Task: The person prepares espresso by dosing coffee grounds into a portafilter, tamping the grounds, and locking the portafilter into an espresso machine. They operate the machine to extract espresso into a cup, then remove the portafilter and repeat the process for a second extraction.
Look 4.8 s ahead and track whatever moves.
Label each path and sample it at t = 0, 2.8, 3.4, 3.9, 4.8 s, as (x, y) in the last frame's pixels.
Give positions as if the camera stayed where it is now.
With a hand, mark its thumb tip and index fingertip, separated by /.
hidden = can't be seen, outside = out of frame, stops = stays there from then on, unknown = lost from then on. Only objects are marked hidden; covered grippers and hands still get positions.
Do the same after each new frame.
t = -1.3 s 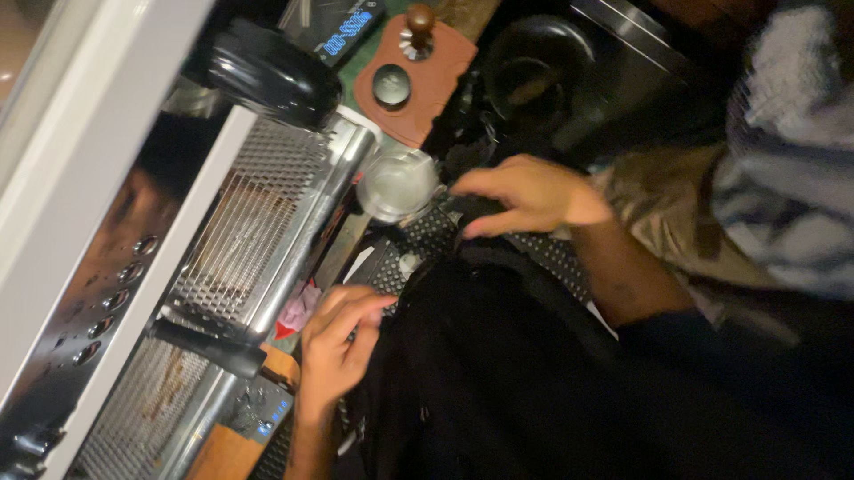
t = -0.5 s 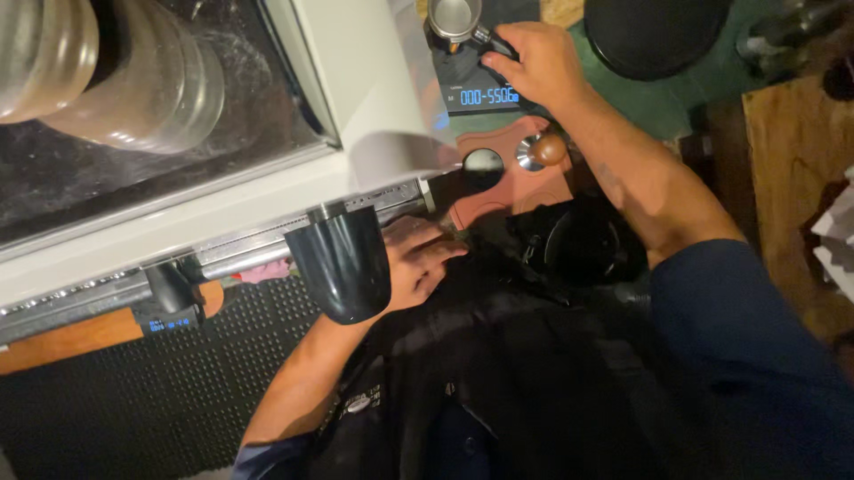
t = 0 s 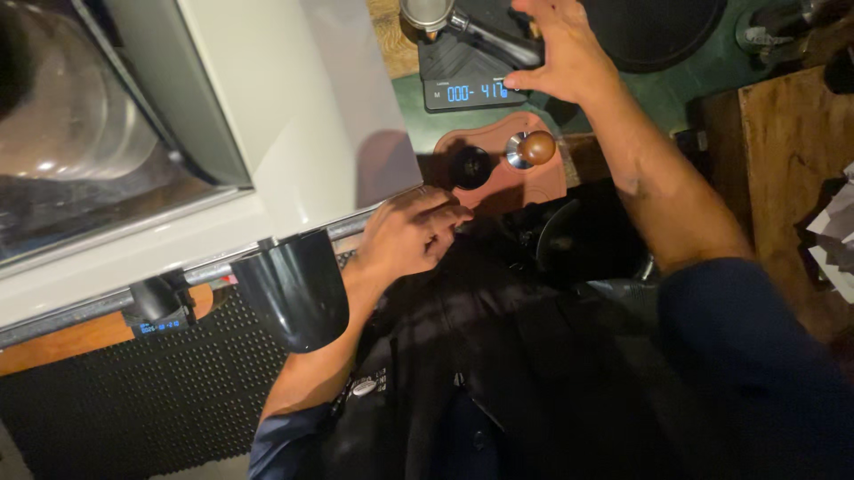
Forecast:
steel portafilter with black handle: (435, 13) (435, 13) (455, 18) (715, 1) outside
left hand: (447, 224)/(464, 215) (444, 206)/(458, 198) (439, 213)/(462, 192) (446, 204)/(459, 194) (508, 190)/(519, 186)
right hand: (512, 83)/(520, 7) outside (485, 61)/(506, 35) (691, 7)/(690, 20) outside

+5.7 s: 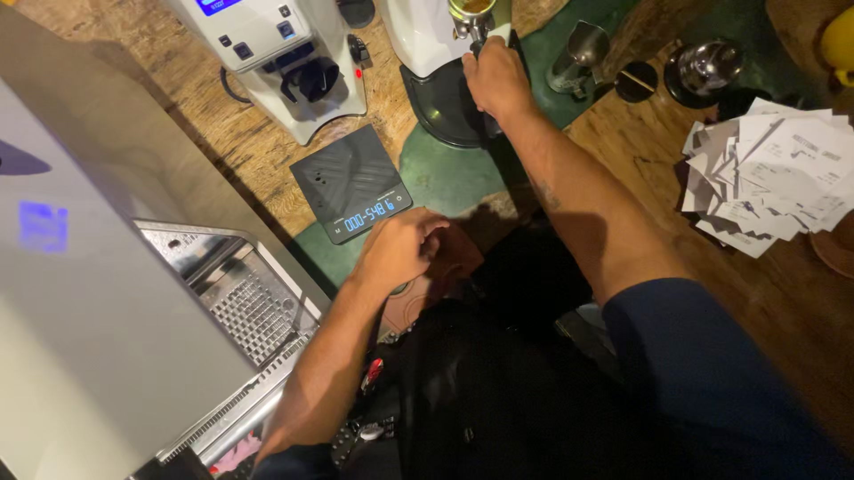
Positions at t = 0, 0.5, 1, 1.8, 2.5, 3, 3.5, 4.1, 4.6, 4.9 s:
left hand: (429, 241)/(445, 223) (429, 247)/(445, 225) (424, 245)/(447, 224) (419, 252)/(444, 233) (417, 254)/(442, 237) stops
right hand: (467, 53)/(487, 60) (470, 59)/(489, 70) (469, 64)/(493, 65) stops

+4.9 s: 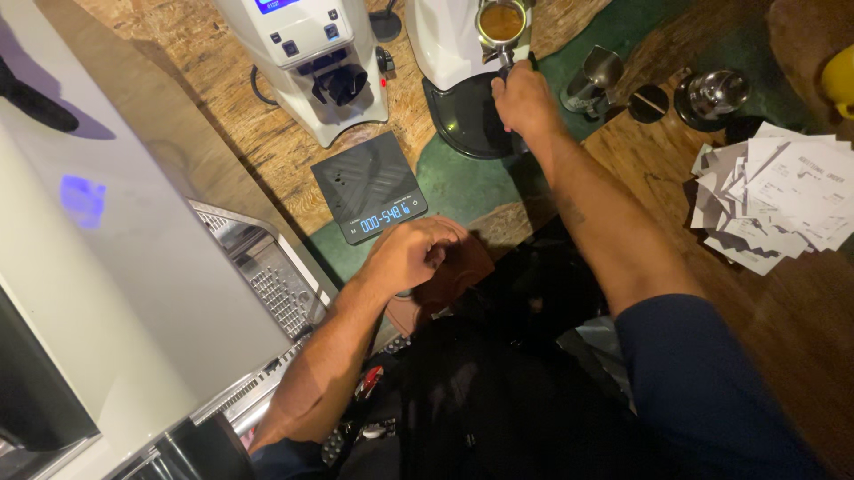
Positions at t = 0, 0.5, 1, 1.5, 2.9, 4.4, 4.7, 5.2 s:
steel portafilter with black handle: (502, 27) (503, 27) (502, 27) (502, 27) (505, 26) (346, 159) (295, 177) (295, 182)
left hand: (434, 256)/(453, 241) (435, 254)/(453, 239) (433, 256)/(456, 238) (434, 256)/(455, 240) (437, 254)/(453, 237) (403, 315)/(413, 287) (361, 319)/(368, 296) (354, 324)/(362, 299)
right hand: (494, 79)/(515, 83) (496, 77)/(518, 84) (497, 77)/(518, 84) (496, 77)/(517, 81) (497, 75)/(518, 77) (380, 188)/(399, 172) (336, 193)/(341, 171) (341, 187)/(336, 156)

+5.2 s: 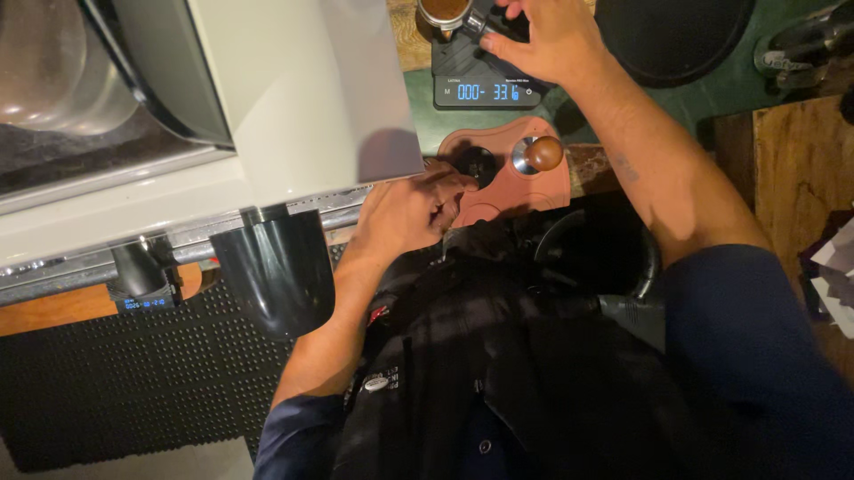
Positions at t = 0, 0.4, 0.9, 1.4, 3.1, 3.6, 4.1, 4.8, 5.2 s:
steel portafilter with black handle: (450, 12) (454, 2) (454, 2) outside outside outside outside outside outside
right hand: (489, 47)/(506, 3) (496, 47)/(509, 4) (499, 41)/(512, 2) (486, 48)/(512, 20) outside outside outside (535, 40)/(548, 0) (510, 36)/outside

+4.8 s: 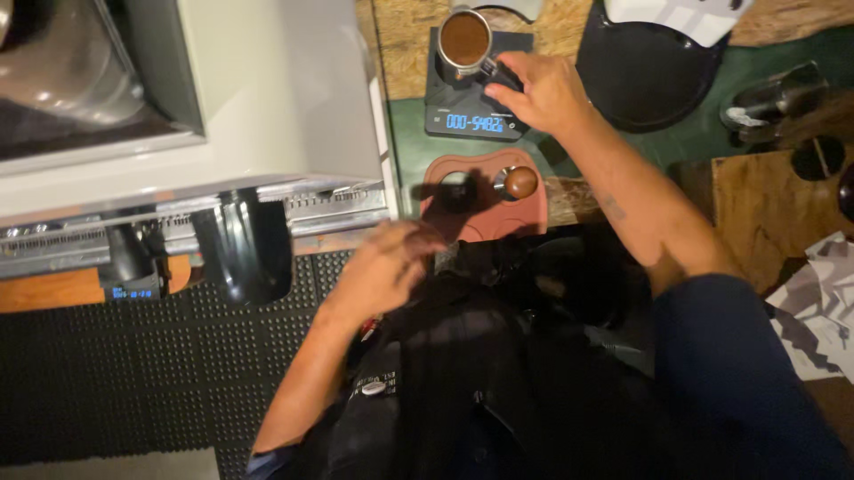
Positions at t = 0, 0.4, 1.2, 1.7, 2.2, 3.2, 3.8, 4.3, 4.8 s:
steel portafilter with black handle: (468, 44) (444, 43) (445, 47) (497, 108) (494, 258) (475, 269) (466, 273) (468, 270) (475, 261)
round black coffee distributor: (456, 189) (456, 189) (456, 189) (456, 189) (456, 189) (483, 263) (464, 271) (469, 261) (472, 217)
steel tamper with wooden handle: (516, 183) (516, 183) (516, 183) (516, 183) (516, 183) (516, 183) (516, 183) (516, 183) (501, 208)
left hand: (419, 268)/(440, 250) (401, 236)/(416, 219) (405, 230)/(416, 218) (410, 249)/(426, 238) (496, 351)/(504, 321) (496, 310)/(486, 308) stops
right hand: (490, 92)/(502, 60) (470, 87)/(478, 54) (475, 89)/(492, 58) (517, 167)/(544, 142) (497, 296)/(503, 290) (494, 280)/(465, 254) (476, 291)/(455, 262) (473, 279)/(452, 255) (503, 223)/(490, 201)

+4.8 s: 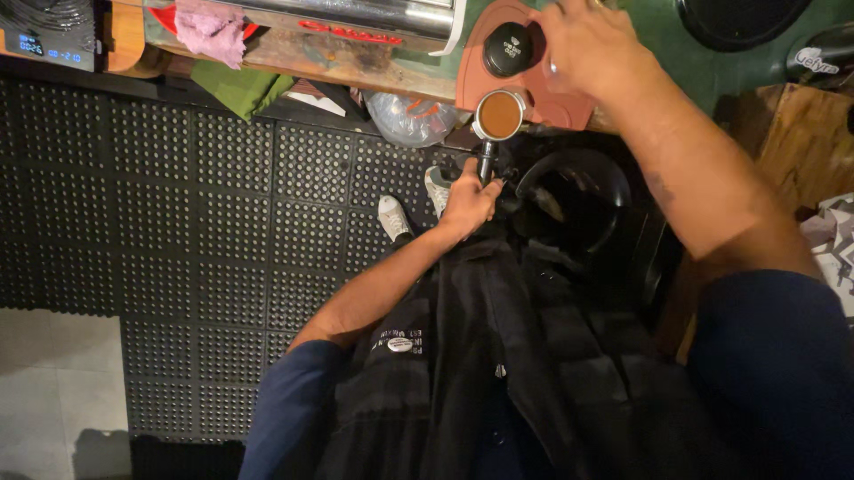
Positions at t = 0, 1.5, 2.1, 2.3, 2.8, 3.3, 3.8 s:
steel portafilter with black handle: (498, 119) (499, 149) (494, 160) (499, 161) (493, 137) (497, 136) (509, 116)
steel tamper with wooden handle: (558, 56) (512, 129) (507, 138) (510, 139) (505, 107) (517, 105) (590, 36)
left hand: (499, 181)/(488, 177) (503, 194)/(485, 181) (498, 207)/(479, 192) (501, 206)/(482, 184) (501, 180)/(485, 170) (503, 180)/(486, 174) (488, 184)/(478, 151)
right hand: (556, 74)/(552, 37) (506, 147)/(509, 126) (496, 161)/(498, 139) (500, 157)/(502, 138) (526, 130)/(495, 101) (525, 114)/(533, 74) (589, 51)/(612, 9)

